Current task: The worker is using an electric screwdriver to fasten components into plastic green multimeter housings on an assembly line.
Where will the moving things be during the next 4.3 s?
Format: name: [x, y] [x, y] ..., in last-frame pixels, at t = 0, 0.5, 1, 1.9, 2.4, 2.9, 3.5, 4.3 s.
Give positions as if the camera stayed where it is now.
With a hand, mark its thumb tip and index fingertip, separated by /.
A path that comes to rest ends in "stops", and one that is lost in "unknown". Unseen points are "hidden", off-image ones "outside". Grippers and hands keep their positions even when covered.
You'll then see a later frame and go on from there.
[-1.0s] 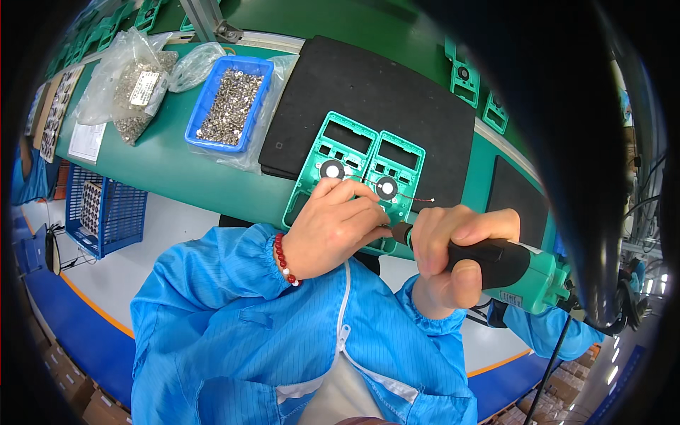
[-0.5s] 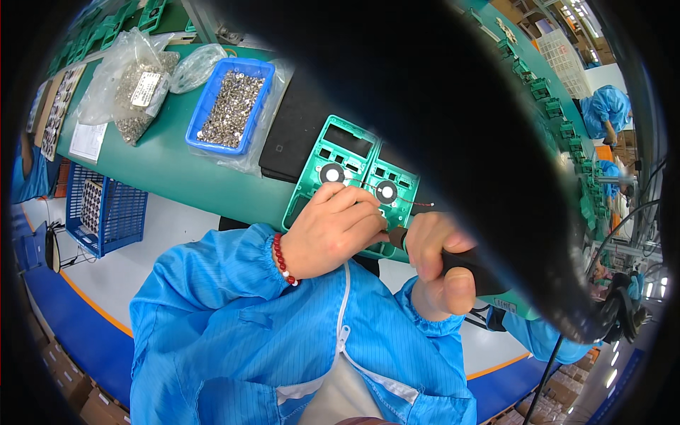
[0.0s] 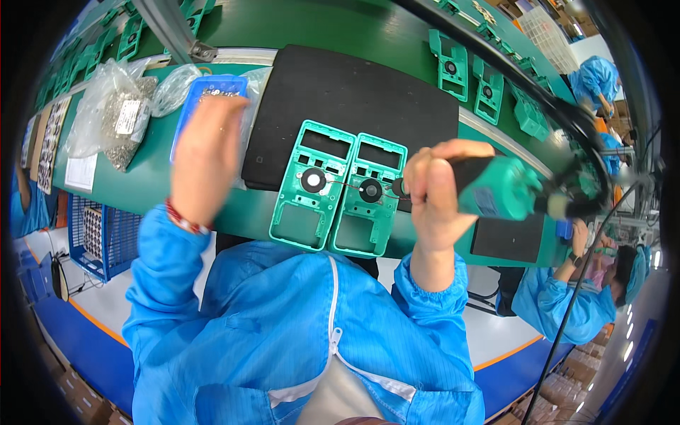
green and black electric screwdriver: [478, 187] [460, 171] [459, 167] [457, 167] [487, 184] [497, 255] [471, 269] [466, 202]
left hand: [237, 117]/[243, 104] [212, 131]/[212, 127] [216, 123]/[211, 122] [276, 176]/[279, 168] [366, 231]/[370, 217] [366, 236]/[364, 224] [369, 244]/[367, 233] [363, 255]/[364, 223]
right hand: [419, 162]/[438, 153] [408, 154]/[424, 146] [400, 155]/[418, 146] [398, 160]/[414, 147] [432, 166]/[456, 143] [441, 256]/[449, 210] [434, 274]/[444, 223] [408, 187]/[429, 164]

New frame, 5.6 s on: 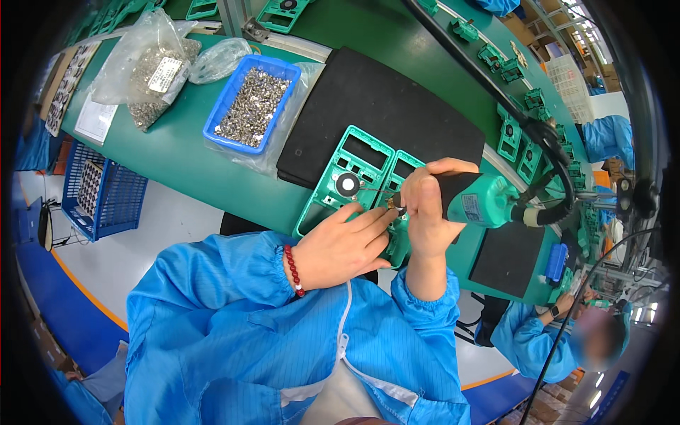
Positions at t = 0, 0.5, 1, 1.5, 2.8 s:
green and black electric screwdriver: [467, 199] [528, 179] [501, 179] [486, 177] [475, 167]
green multimeter housing: [345, 185] [345, 186] [380, 79] [367, 29] [431, 29]
green multimeter housing: [398, 198] [397, 210] [430, 114] [407, 40] [462, 51]
left hand: [382, 265]/[383, 233] [343, 260]/[356, 246] [400, 141]/[388, 124] [406, 21]/[411, 10] unknown
right hand: [420, 181]/[441, 168] [513, 155]/[518, 155] [491, 157]/[500, 160] [471, 154]/[487, 157] [463, 150]/[480, 149]

